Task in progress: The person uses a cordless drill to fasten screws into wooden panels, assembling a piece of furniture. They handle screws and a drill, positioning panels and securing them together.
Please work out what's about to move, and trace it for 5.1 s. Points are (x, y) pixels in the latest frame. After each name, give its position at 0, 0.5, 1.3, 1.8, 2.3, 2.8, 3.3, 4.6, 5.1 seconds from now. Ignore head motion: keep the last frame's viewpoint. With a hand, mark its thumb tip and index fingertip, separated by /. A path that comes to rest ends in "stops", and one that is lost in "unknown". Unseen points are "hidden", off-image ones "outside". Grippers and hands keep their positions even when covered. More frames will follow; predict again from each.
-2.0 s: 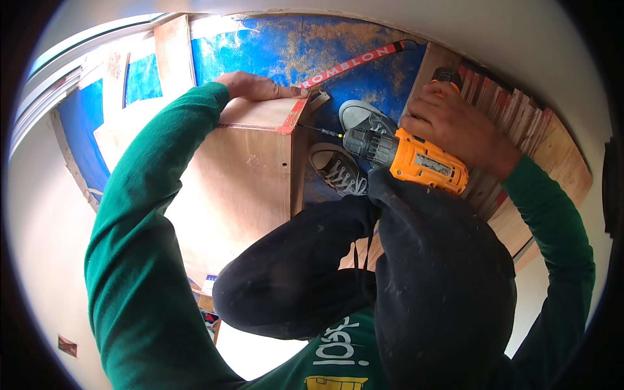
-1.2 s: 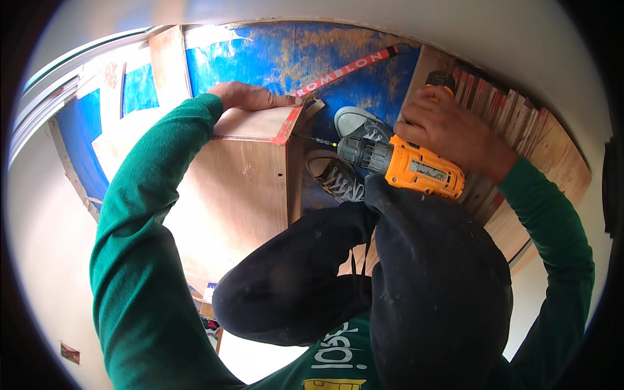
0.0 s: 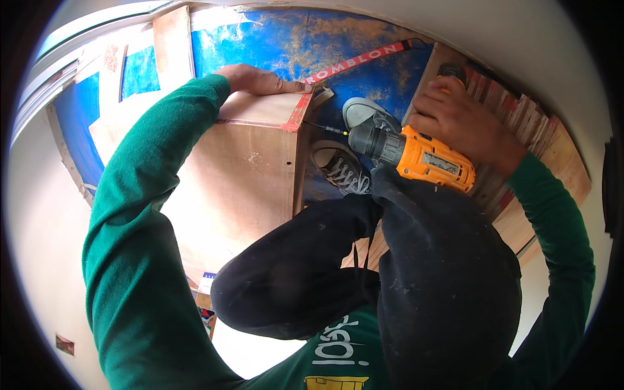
orange cordless drill: (429, 159) (425, 153) (406, 147) (425, 147) (423, 116) hidden hidden (557, 334) (574, 213)
left hand: (307, 92)/(277, 98) (308, 90)/(284, 100) (310, 91)/(276, 107) (293, 63)/(266, 79) (207, 241)/(202, 235) (305, 290)/(300, 288) (201, 268)/(196, 265) (212, 341)/(194, 327) (335, 156)/(329, 146)
right hand: (426, 128)/(411, 123) (418, 121)/(404, 117) (398, 110)/(388, 110) (427, 112)/(415, 107) (420, 105)/(410, 95) (583, 181)/(598, 156) unknown

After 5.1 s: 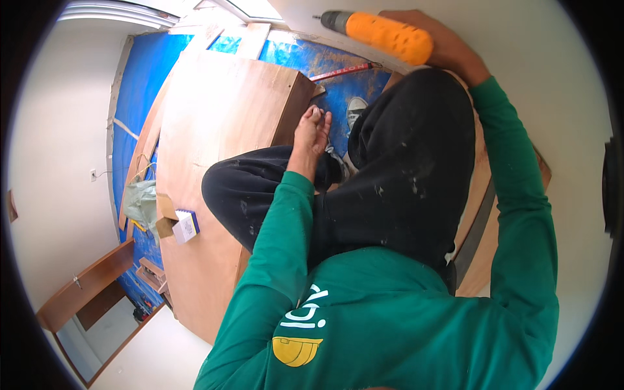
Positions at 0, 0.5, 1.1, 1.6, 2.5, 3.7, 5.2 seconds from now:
orange cordless drill: (384, 35) (366, 101) (369, 112) (370, 112) (366, 115) (365, 112) (364, 110)
black screw: hidden (324, 105) (328, 100) (330, 105) (322, 97) (319, 91) (318, 90)
left hand: (315, 108)/(314, 105) (318, 106)/(319, 107) (323, 96)/(329, 97) (325, 101)/(331, 101) (321, 94)/(325, 94) (317, 89)/(320, 89) (315, 88)/(320, 89)
right hand: (393, 50)/(377, 23) (373, 91)/(368, 87) (371, 96)/(367, 95) (372, 95)/(366, 94) (368, 99)/(362, 96) (367, 96)/(359, 92) (364, 93)/(356, 89)

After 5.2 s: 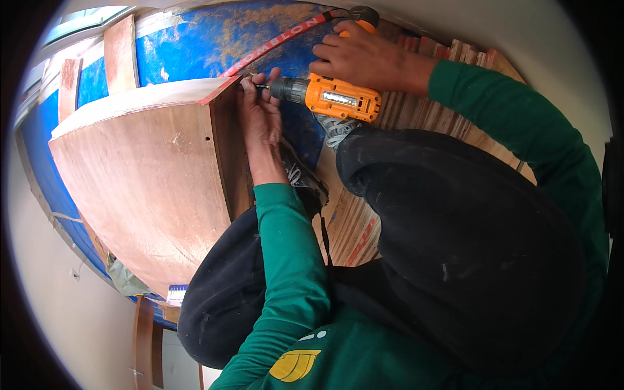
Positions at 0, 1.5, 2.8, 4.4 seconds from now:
left hand: (243, 80)/(250, 75) (235, 81)/(221, 94) (234, 80)/(223, 92) (208, 77)/(199, 90)

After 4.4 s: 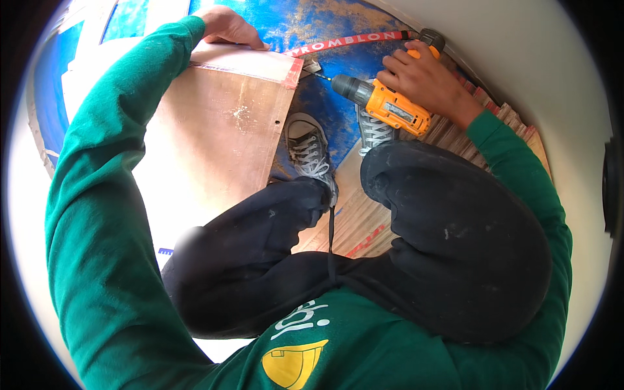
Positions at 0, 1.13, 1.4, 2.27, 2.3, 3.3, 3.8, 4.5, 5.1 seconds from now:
orange cordless drill: (395, 107) (377, 102) (396, 112) hidden hidden (489, 280) (501, 261) (455, 321) (428, 332)
open cardboard screw box: (165, 255) (165, 255) (165, 255) (165, 255) (165, 255) (173, 242) (175, 244) (191, 230) (193, 240)
left hand: (273, 51)/(254, 59) (287, 52)/(267, 59) outside (194, 283)/(186, 280) (184, 281)/(177, 278) (171, 239)/(171, 241) (175, 247)/(173, 246) (185, 227)/(182, 230) (154, 242)/(158, 238)
right hand: (395, 80)/(385, 76) (372, 71)/(365, 68) (395, 86)/(388, 81) unknown

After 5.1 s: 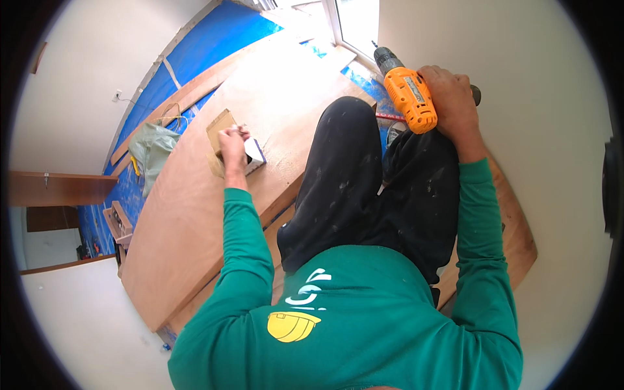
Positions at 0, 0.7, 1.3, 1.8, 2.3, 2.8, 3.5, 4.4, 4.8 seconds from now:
orange cordless drill: (409, 97) (393, 117) (382, 97) outside outside outside (105, 15) (112, 36) (133, 13)
left hand: (232, 125)/(234, 128) (242, 148)/(234, 159) (259, 170)/(245, 180) (252, 323)/(257, 327) (183, 274)/(189, 277) (204, 72)/(215, 48) (150, 85)/(155, 89) outside outside
right hand: (423, 91)/(422, 78) (404, 105)/(400, 94) (385, 93)/(376, 83) outside outside outside (109, 16)/(108, 19) (120, 27)/(119, 34) (144, 2)/(144, 10)

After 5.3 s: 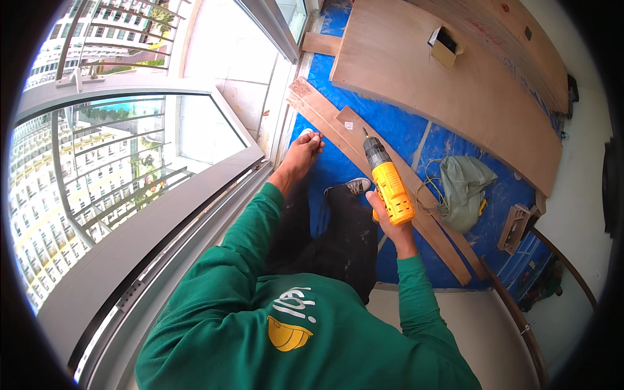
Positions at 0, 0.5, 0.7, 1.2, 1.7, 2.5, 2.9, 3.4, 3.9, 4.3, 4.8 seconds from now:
orange cordless drill: (391, 189) (362, 150) (360, 138) (349, 127) (347, 121) (346, 120) (341, 123) (338, 122) stops
black screw: hidden (336, 100) (338, 92) (341, 85) (341, 86) (340, 85) stops
left hand: (317, 135)/(321, 137) (335, 98)/(338, 98) (336, 90)/(339, 91) (337, 80)/(340, 81) (340, 79)/(343, 81) (341, 79)/(343, 80) (341, 80)/(343, 85) (339, 79)/(341, 83) stops
right hand: (370, 195)/(376, 184) (357, 150)/(361, 140) (359, 137)/(362, 127) (355, 127)/(356, 119) (350, 122)/(352, 114) (348, 121)/(350, 113) (344, 124)/(347, 117) stops

